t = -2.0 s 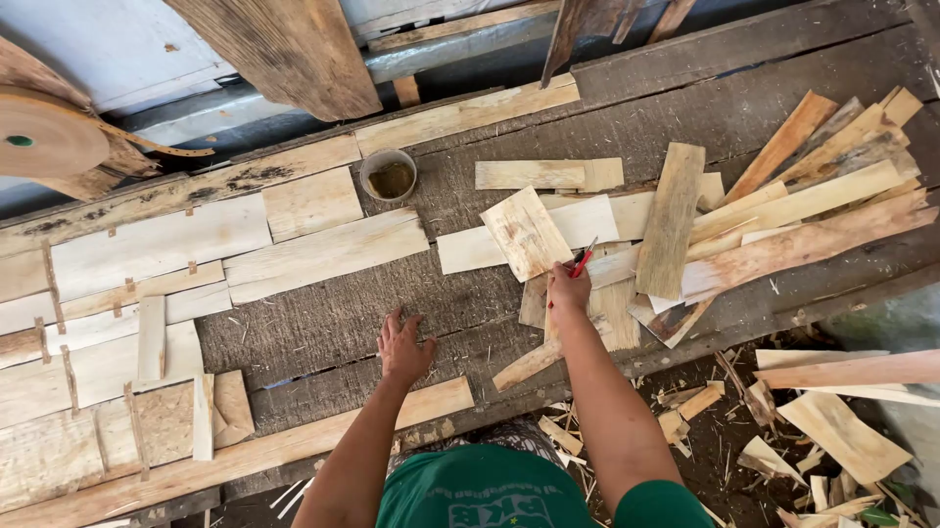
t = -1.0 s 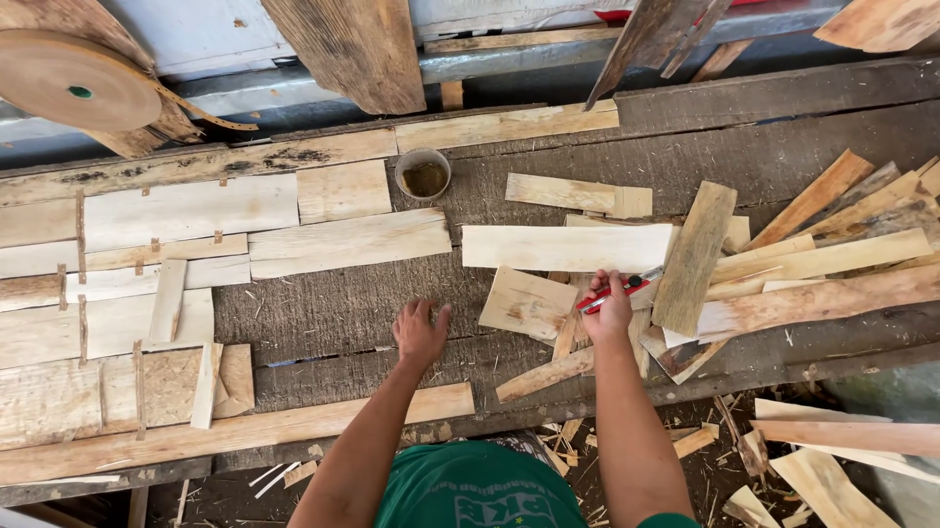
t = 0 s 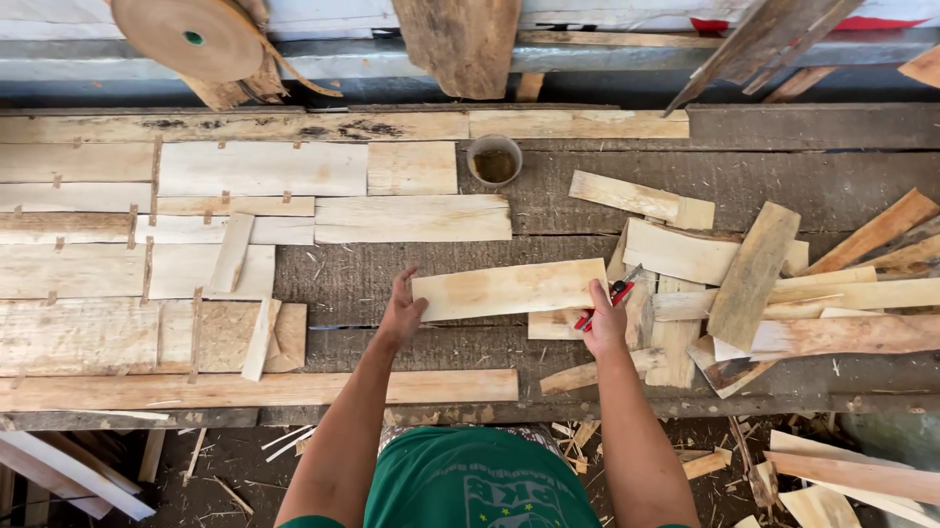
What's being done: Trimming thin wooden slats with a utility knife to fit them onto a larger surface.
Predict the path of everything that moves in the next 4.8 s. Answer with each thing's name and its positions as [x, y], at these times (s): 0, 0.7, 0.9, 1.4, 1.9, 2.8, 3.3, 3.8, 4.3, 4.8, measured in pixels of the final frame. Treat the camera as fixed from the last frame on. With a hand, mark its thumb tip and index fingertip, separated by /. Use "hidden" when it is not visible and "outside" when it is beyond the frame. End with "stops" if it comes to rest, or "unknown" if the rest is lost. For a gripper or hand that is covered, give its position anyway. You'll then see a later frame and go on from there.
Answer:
red utility knife: [608, 302] [499, 300] [490, 302] [489, 311] [477, 316] [482, 296] [465, 291] [465, 290] [464, 288] [477, 291]
long pale wooden slat: [510, 289] [392, 281] [380, 283] [382, 282] [372, 284] [376, 284] [364, 280] [363, 278] [363, 277] [366, 285]
left hand: [425, 301]/[415, 268] [294, 287]/[294, 274] [278, 289]/[281, 274] [289, 283]/[289, 271] [292, 276]/[295, 272] [294, 291]/[283, 283] [282, 293]/[271, 283] stops
right hand: [596, 281]/[598, 281] [480, 294]/[485, 288] [470, 296]/[475, 289] [472, 301]/[475, 298] [459, 311]/[462, 306] [464, 297]/[471, 289] [449, 292]/[458, 284] [448, 291]/[457, 283] [447, 290]/[457, 279] [457, 291]/[463, 288]

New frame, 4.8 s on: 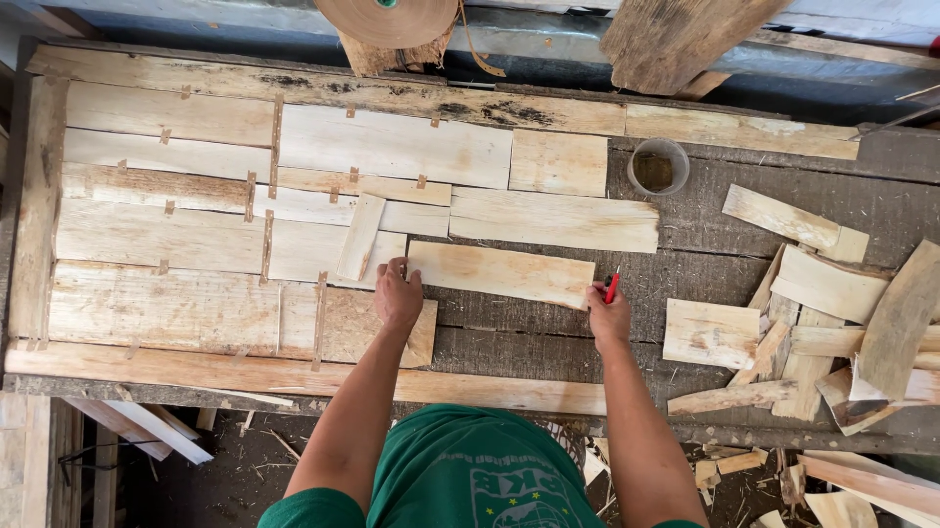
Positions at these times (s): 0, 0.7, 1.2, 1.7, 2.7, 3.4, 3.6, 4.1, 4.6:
red utility knife: [611, 289] [587, 310] [573, 310] [558, 277] [503, 183] [500, 183] [497, 183] [498, 186] [498, 192]
long pale wooden slat: [501, 274] [501, 247] [482, 253] stops
left hand: [416, 272]/[403, 262] [466, 257]/[456, 249] [463, 247]/[451, 227] [479, 246]/[476, 218] [470, 245]/[487, 211] [472, 243]/[486, 212] [477, 243]/[487, 210] stops
right hand: [590, 287]/[593, 284] [569, 312]/[568, 310] [553, 314]/[550, 311] [545, 278]/[546, 272] [501, 195]/[513, 164] [497, 198]/[512, 164] [495, 203]/[509, 165] [494, 205]/[509, 167] [494, 212]/[510, 175]

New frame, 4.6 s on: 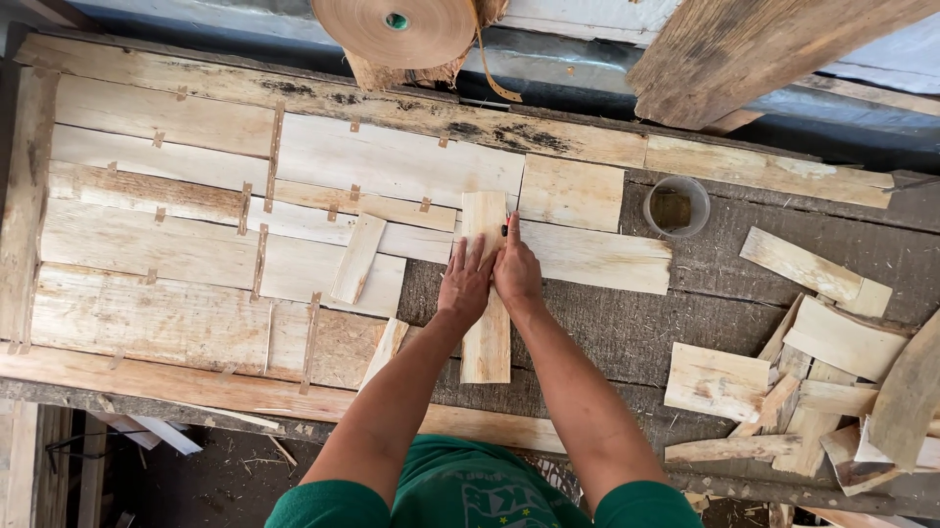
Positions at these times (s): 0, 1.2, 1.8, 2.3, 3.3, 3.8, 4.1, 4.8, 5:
red utility knife: [508, 227] [507, 250] [509, 270] [528, 258] [528, 256] [526, 266] [526, 274] [525, 295] [524, 298]
long pale wooden slat: [485, 287] [484, 287] [485, 285] [502, 270] [504, 262] stops
left hand: [487, 277]/[498, 245] [489, 279]/[496, 247] [489, 278]/[497, 245] [503, 277]/[511, 245] stops
right hand: [502, 248]/[522, 211] [499, 274]/[519, 234] [502, 286]/[522, 254] [518, 273]/[544, 243] [517, 277]/[545, 241] [516, 285]/[541, 251] [517, 295]/[539, 259] [517, 316]/[540, 281] [519, 317]/[539, 282]

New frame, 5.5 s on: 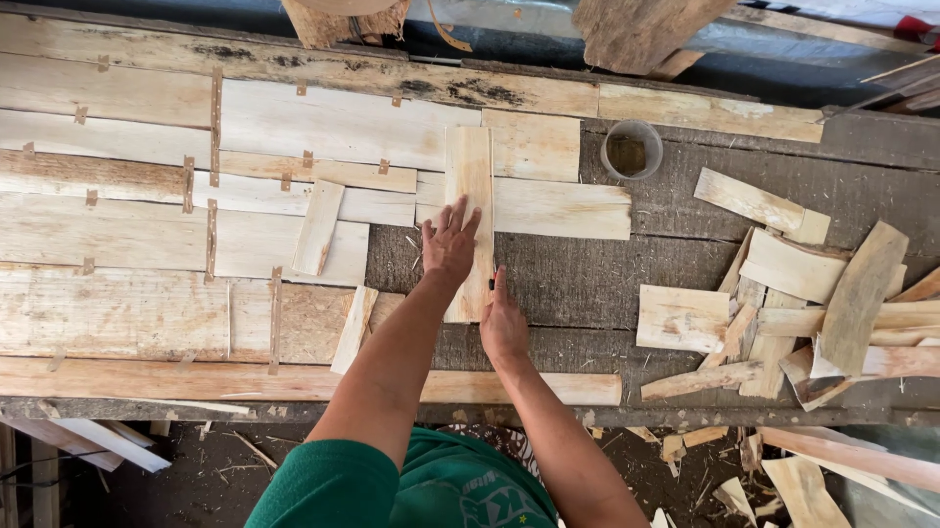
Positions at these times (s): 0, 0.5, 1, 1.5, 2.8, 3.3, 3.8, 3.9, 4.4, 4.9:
red utility knife: [493, 283] [503, 282] [496, 264] [494, 267] [494, 294] [494, 303] [494, 313] [494, 317] [495, 336] [501, 353]
left hand: [471, 243]/[477, 208] [470, 273]/[487, 231] [471, 266]/[491, 224] [473, 272]/[493, 225] [471, 267]/[490, 227] [480, 295]/[490, 252] stops
right hand: [489, 305]/[507, 266] [500, 299]/[517, 265] [493, 281]/[509, 248] [491, 284]/[508, 250] [491, 314]/[508, 277] [490, 322]/[508, 287] [489, 335]/[507, 298] [490, 339]/[507, 302] [488, 354]/[507, 316] [496, 374]/[513, 339]

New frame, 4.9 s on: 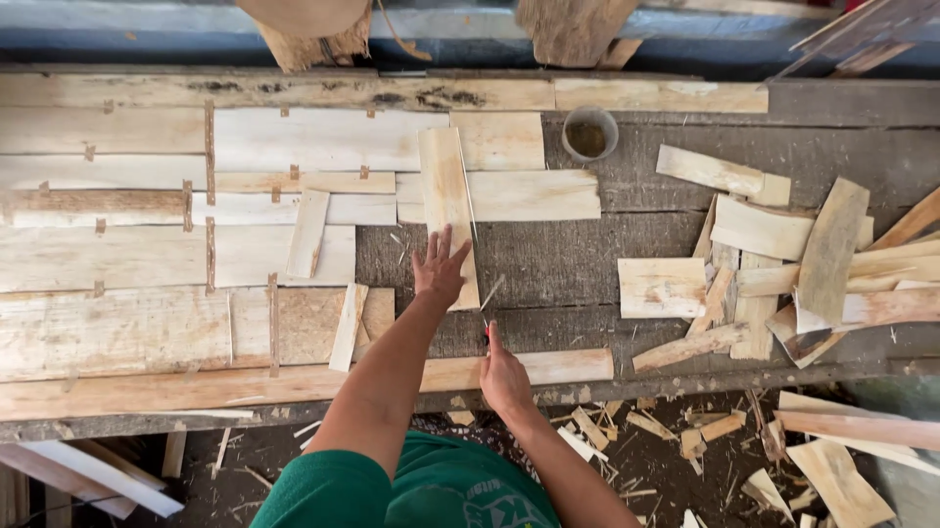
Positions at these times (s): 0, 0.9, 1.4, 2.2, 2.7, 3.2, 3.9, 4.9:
red utility knife: [488, 336] [499, 243] [483, 217] [502, 303] [486, 393] [498, 389] [480, 258] [490, 235]
thin wood sliver: [468, 198] [468, 198] [465, 163] [479, 282] [441, 391] hidden hidden hidden
left hand: [464, 282]/[469, 240] [453, 266]/[453, 235] [440, 243]/[424, 227] [421, 247]/[420, 248] [417, 277]/[416, 275] [418, 292]/[418, 289] [421, 270]/[419, 262] [420, 261]/[416, 266]
right hand: [485, 358]/[498, 320] [489, 249]/[497, 248] [478, 230]/[488, 223] [497, 318]/[500, 317] [498, 407]/[490, 394] [497, 407]/[503, 394] [470, 271]/[485, 268] [483, 246]/[484, 246]

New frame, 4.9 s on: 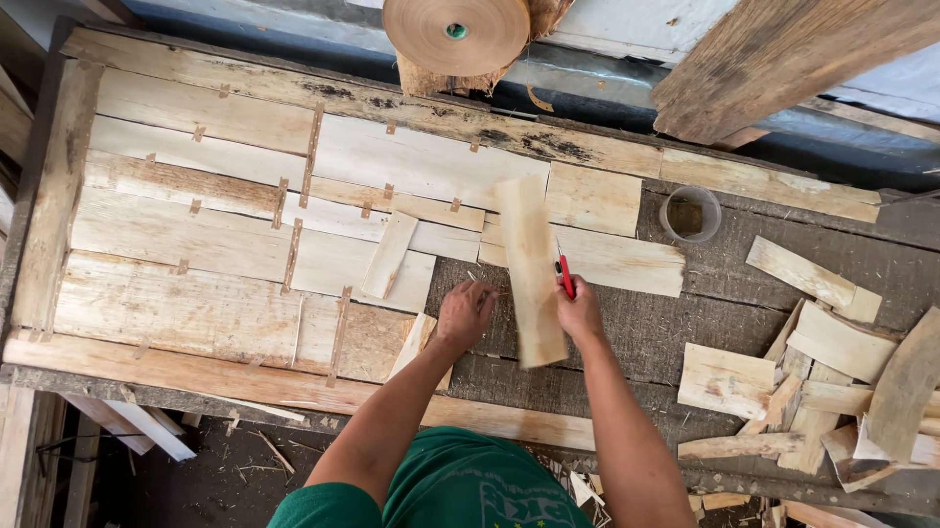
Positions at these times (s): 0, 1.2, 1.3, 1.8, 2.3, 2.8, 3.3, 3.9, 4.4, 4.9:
red utility knife: [566, 277] [604, 295] [604, 294] [609, 298] [616, 301] [614, 300] [615, 304] [624, 309] [520, 339] [532, 325]
long pale wooden slat: [532, 271] [517, 293] [518, 294] [519, 295] [524, 293] stops
left hand: [495, 294]/[489, 296] [486, 309]/[493, 284] [486, 310]/[492, 283] [483, 309]/[490, 282] [484, 308]/[490, 280] [485, 308]/[490, 280] [467, 302]/[484, 278] [476, 263]/[471, 258] [492, 301]/[480, 274] [496, 298]/[481, 273]
right hand: [557, 286]/[557, 286] [600, 308]/[612, 297] [599, 306]/[609, 295] [602, 306]/[610, 295] [607, 304]/[613, 299] [606, 305]/[613, 299] [606, 307]/[610, 300] [616, 311]/[625, 298] [516, 344]/[515, 333] [535, 329]/[537, 324]

